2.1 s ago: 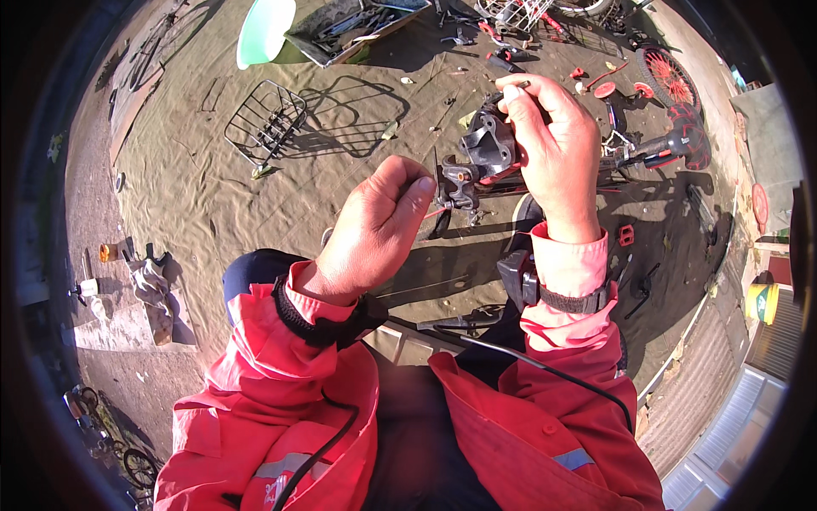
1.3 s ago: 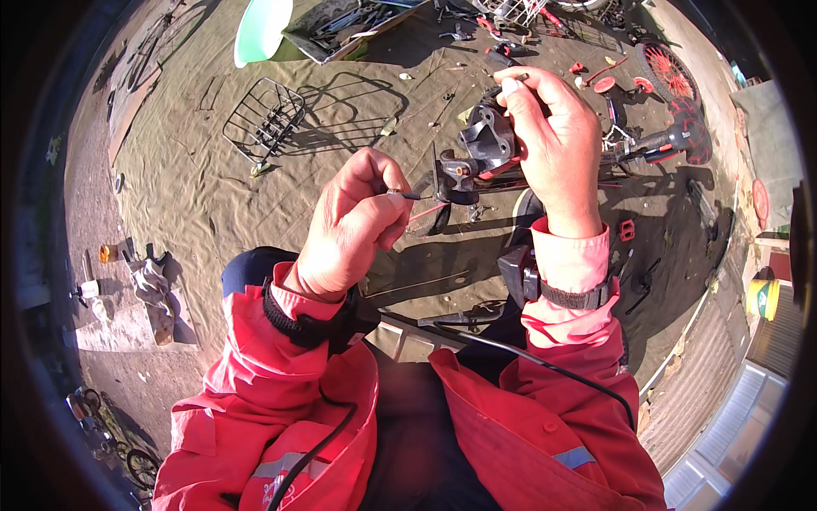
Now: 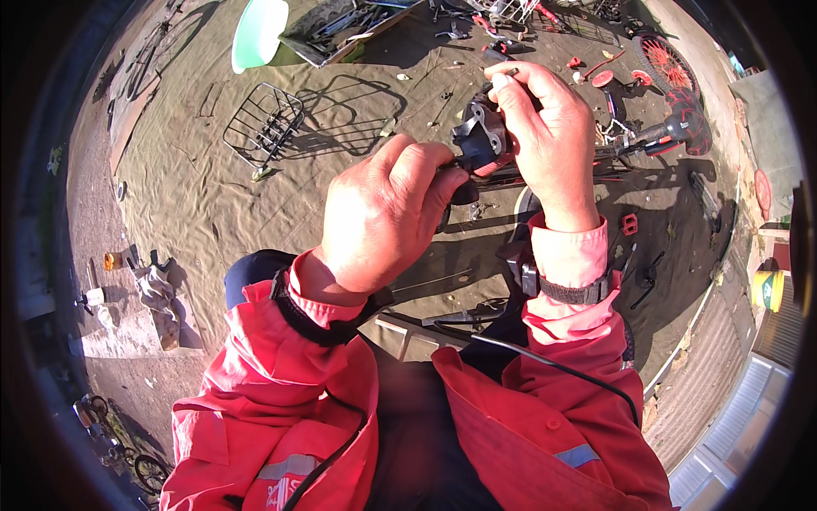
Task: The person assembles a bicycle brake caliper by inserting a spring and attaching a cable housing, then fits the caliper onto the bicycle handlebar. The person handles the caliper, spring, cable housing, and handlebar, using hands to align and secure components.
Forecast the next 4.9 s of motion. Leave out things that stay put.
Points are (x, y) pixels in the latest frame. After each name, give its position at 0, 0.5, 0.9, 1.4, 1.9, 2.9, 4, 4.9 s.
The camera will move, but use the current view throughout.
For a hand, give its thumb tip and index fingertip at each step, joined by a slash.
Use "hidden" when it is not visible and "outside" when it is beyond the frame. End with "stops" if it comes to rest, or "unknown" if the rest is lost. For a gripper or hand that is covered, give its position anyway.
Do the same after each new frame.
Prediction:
black and red bicycle frame with stem: (484, 141) (485, 139) (508, 140) (518, 142) (518, 123) (517, 84) (526, 151) (508, 156)
black folding hex key tool: (484, 95) (482, 96) (484, 110) (489, 115) (485, 103) (487, 68) (493, 115) (486, 117)
left hand: (452, 175)/(445, 162) (455, 176)/(445, 167) (473, 187)/(455, 168) (480, 184)/(458, 173) (476, 162)/(453, 162) (470, 122)/(455, 119) (482, 196)/(480, 167) (470, 194)/(468, 178)
right hand: (498, 79)/(489, 72) (500, 78)/(493, 74) (515, 78)/(507, 74) (523, 76)/(513, 74) (520, 63)/(510, 62) (511, 30)/(500, 32) (534, 86)/(524, 81) (522, 92)/(513, 85)

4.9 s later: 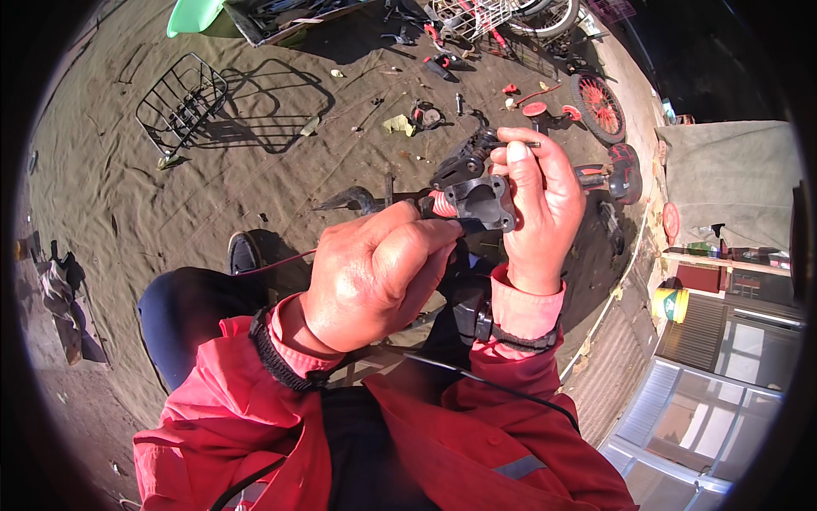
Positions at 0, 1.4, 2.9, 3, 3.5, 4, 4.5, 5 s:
black and red bicycle frame with stem: (480, 204) (499, 192) (508, 153) (505, 154) (491, 165) (473, 176) stops
black stem clamp faceplate: hidden (492, 249) (474, 214) (473, 216) (470, 224) (467, 232) stops
black folding hex key tool: (465, 158) (470, 154) (474, 121) (473, 120) (467, 132) (461, 139) stops
left hand: (438, 242)/(449, 231) (475, 236)/(439, 226) (453, 198)/(449, 175) (451, 199)/(449, 178) (448, 208)/(442, 193) (442, 214)/(432, 207) (442, 216)/(428, 212) (442, 216)/(430, 205)
right hand: (513, 144)/(502, 132) (526, 131)/(512, 123) (524, 96)/(511, 85) (522, 96)/(509, 86) (518, 108)/(504, 97) (507, 117)/(497, 108) stops

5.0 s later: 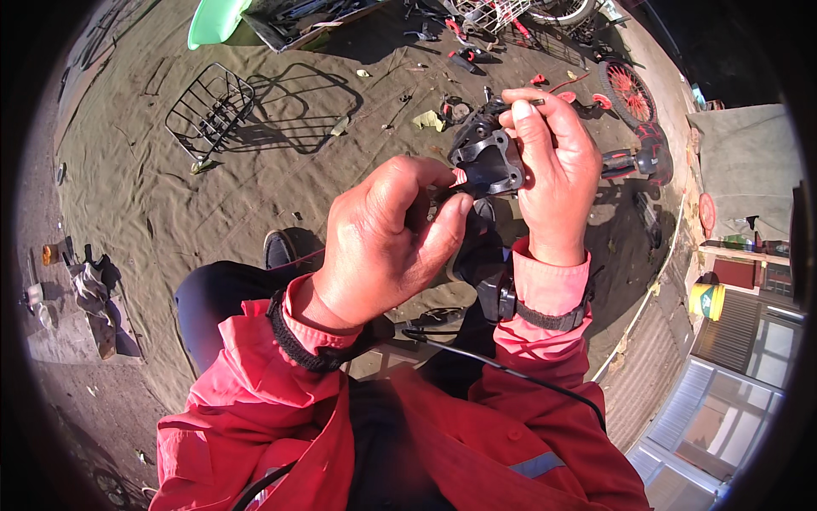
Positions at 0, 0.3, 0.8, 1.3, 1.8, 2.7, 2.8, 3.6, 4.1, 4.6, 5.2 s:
black folding hex key tool: (476, 125) (478, 119) (477, 115) (480, 111) stops
left hand: (460, 205)/(446, 195) (454, 204)/(449, 189) (457, 205)/(443, 189) (440, 196)/(436, 191) (445, 202)/(428, 190) (457, 194)/(420, 196) (455, 199)/(421, 193) (446, 197)/(418, 196) (438, 192)/(419, 193) (442, 199)/(419, 197) (447, 197)/(425, 193)

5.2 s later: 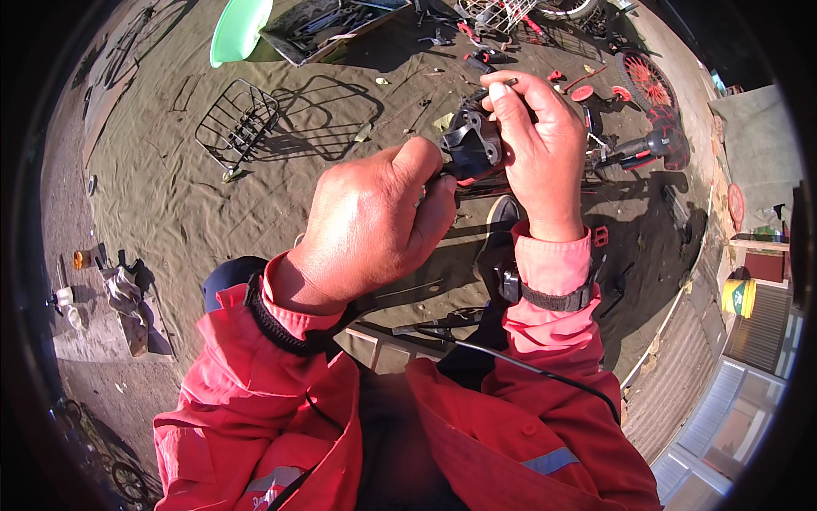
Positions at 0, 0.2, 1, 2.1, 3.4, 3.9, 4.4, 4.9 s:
black stem clamp faceplate: hidden (460, 202) (462, 202) hidden (424, 192) (450, 199) (449, 198) (435, 183)
left hand: (444, 184)/(422, 182) (445, 184)/(417, 181) (445, 183)/(424, 175) (444, 185)/(419, 179) (435, 190)/(418, 179) (445, 180)/(415, 188) (434, 189)/(419, 180) (421, 180)/(414, 189)

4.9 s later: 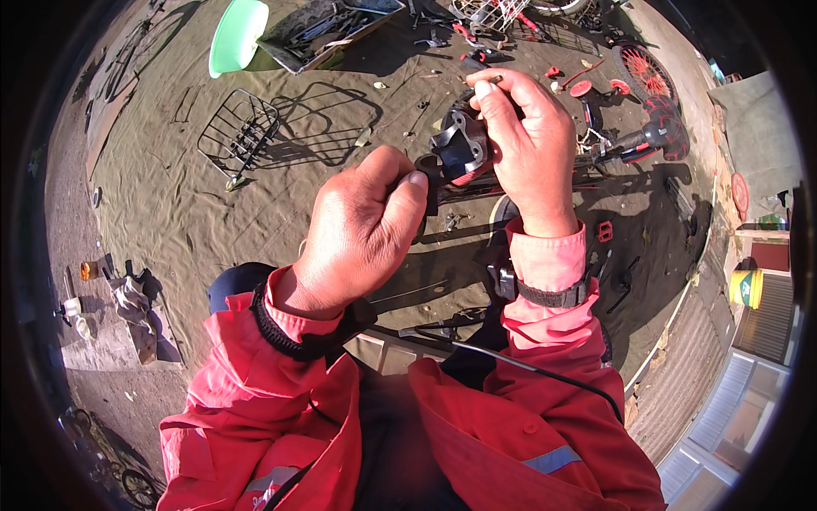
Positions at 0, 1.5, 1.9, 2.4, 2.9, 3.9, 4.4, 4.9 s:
black and red bicycle frame with stem: (462, 148) (463, 178) (483, 184) (504, 189) (503, 188) (508, 189) (478, 171) (450, 135)
black stem clamp faceplate: (429, 183) (278, 198) (300, 209) (303, 215) (305, 210) (319, 200) stops
black folding hex key tool: (461, 101) (517, 127) (552, 137) (577, 149) (577, 144) (581, 134) (543, 112) (456, 96)
left hand: (413, 180)/(408, 189) (271, 197)/(274, 208) (297, 215)/(300, 224) (306, 223)/(308, 232) (310, 220)/(312, 227) (315, 220)/(315, 225) (303, 220)/(300, 219) (298, 113)/(303, 104)
right hand: (481, 86)/(476, 82) (575, 99)/(560, 87) (612, 129)/(612, 101) (656, 136)/(631, 115) (646, 130)/(629, 109) (648, 116)/(633, 97) (601, 85)/(594, 63) (497, 68)/(487, 64)

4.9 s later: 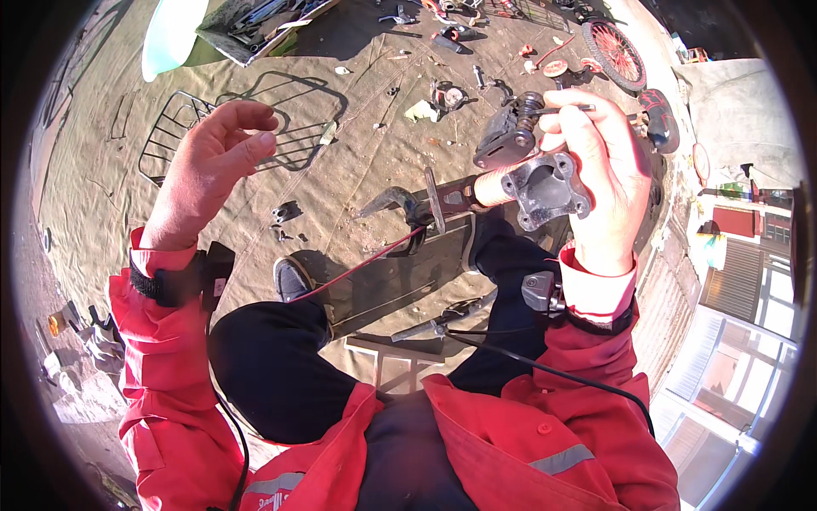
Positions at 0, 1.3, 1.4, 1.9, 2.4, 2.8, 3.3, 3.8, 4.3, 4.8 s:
black and red bicycle frame with stem: (500, 188) (514, 166) (521, 179) (496, 191) (489, 181) (470, 170) (442, 160) (418, 158) (421, 162) (434, 162)
black folding hex key tool: (508, 137) (607, 111) (661, 124) (587, 300) (479, 337) (482, 321) hidden hidden hidden hidden
black handlebar: hidden hidden hidden (535, 281) (535, 281) (535, 281) (535, 281) (535, 281) (540, 290) (583, 292)
left hand: (270, 138)/(270, 120) (475, 211)/(451, 170) (473, 206)/(446, 174) (444, 181)/(437, 148) (416, 165)/(403, 140) (384, 148)/(374, 123) (340, 144)/(334, 125) (301, 156)/(295, 132) (305, 167)/(300, 145) (320, 168)/(316, 151)
right hand: (569, 113)/(550, 100) (688, 134)/(676, 111) (729, 167)/(720, 142) (604, 299)/(600, 291) (481, 337)/(477, 332) (487, 333)/(482, 329) (477, 312)/(479, 303) (455, 296)/(452, 294) (487, 300)/(485, 299) (547, 291)/(550, 292)

